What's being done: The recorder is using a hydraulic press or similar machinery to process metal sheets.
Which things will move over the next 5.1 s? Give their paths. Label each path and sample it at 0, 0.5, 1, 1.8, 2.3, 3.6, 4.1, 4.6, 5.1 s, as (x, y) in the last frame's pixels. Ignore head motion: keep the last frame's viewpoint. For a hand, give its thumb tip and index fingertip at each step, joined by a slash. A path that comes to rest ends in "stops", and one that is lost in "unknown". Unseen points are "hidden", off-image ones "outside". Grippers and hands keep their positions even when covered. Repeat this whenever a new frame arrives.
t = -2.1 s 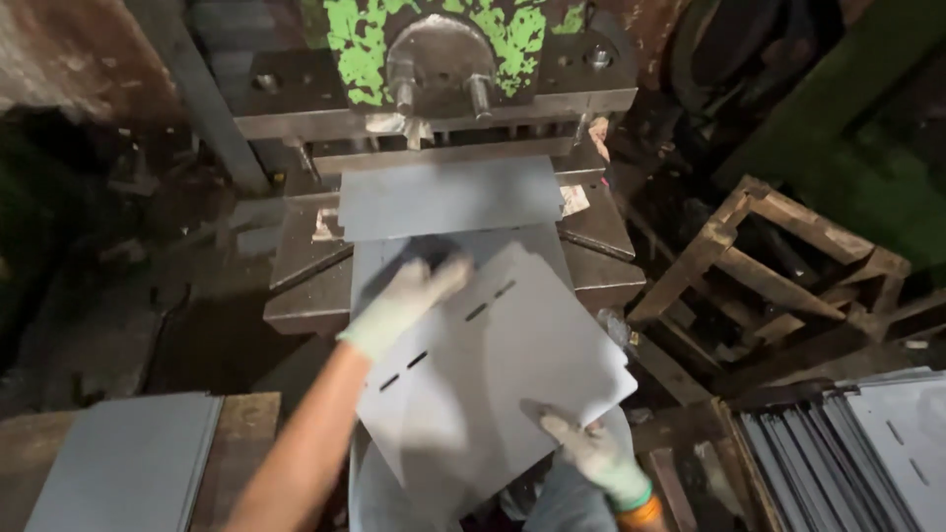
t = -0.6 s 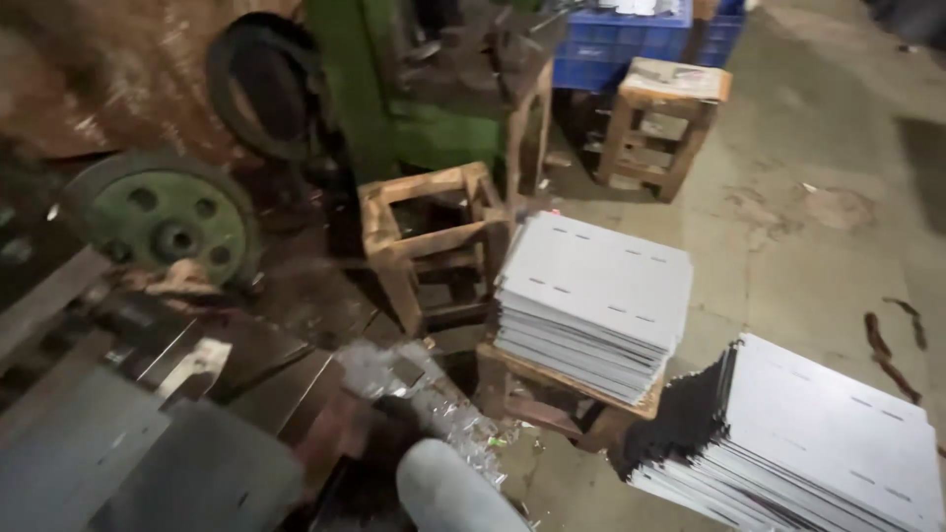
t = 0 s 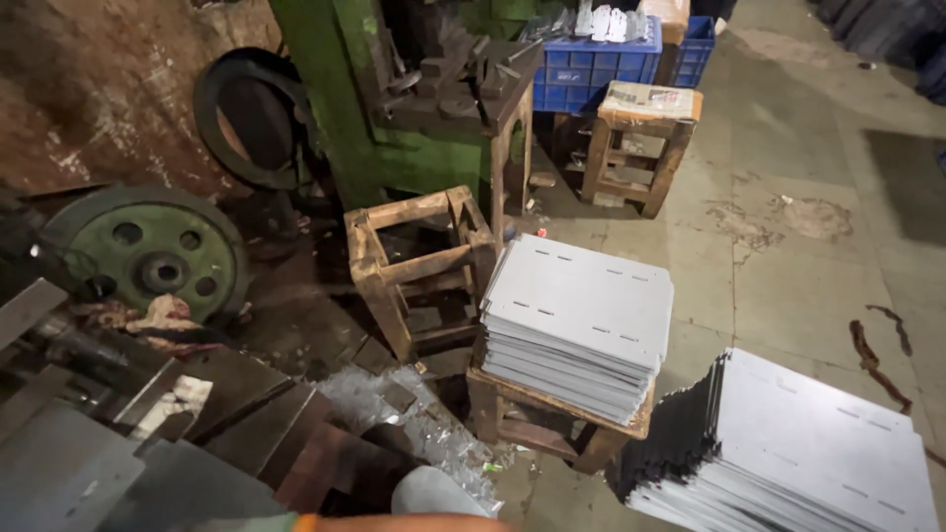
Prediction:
grey metal sheet: (56, 473) (163, 501) outside outside outside hidden hidden hidden hidden
grey metal sheet: hidden outside outside outside outside outside (251, 511) stops

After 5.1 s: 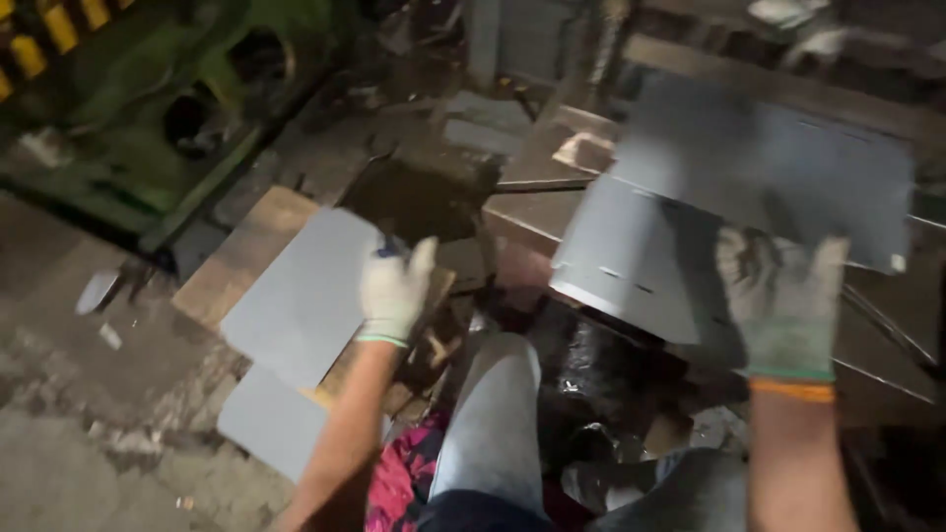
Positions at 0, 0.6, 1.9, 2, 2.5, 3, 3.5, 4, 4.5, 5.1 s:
grey metal sheet: (761, 177) (735, 221) (687, 382) (681, 381) (644, 328) (740, 179) (757, 192) (757, 198) (810, 299) (704, 303)
grey metal sheet: (303, 296) (303, 297) (796, 177) (792, 177) (807, 184) (685, 358) (647, 399) (671, 400) (694, 242) (794, 181)
left hand: (433, 250)/(414, 246) (347, 306)/(344, 295) (708, 183)/(699, 191) (707, 184)/(696, 197) (592, 260)/(602, 266) (681, 196)/(670, 206) (714, 208)/(700, 210) (667, 308)/(635, 304) (586, 242)/(587, 230) (708, 193)/(702, 201)
right hand: (852, 232)/(769, 218) (767, 277)/(758, 258) (675, 479)/(696, 451) (677, 482)/(686, 454) (827, 281)/(749, 260) (704, 450)/(697, 428) (674, 492)/(664, 466) (770, 447)/(726, 409) (741, 331)/(717, 318) (702, 370)/(668, 354)

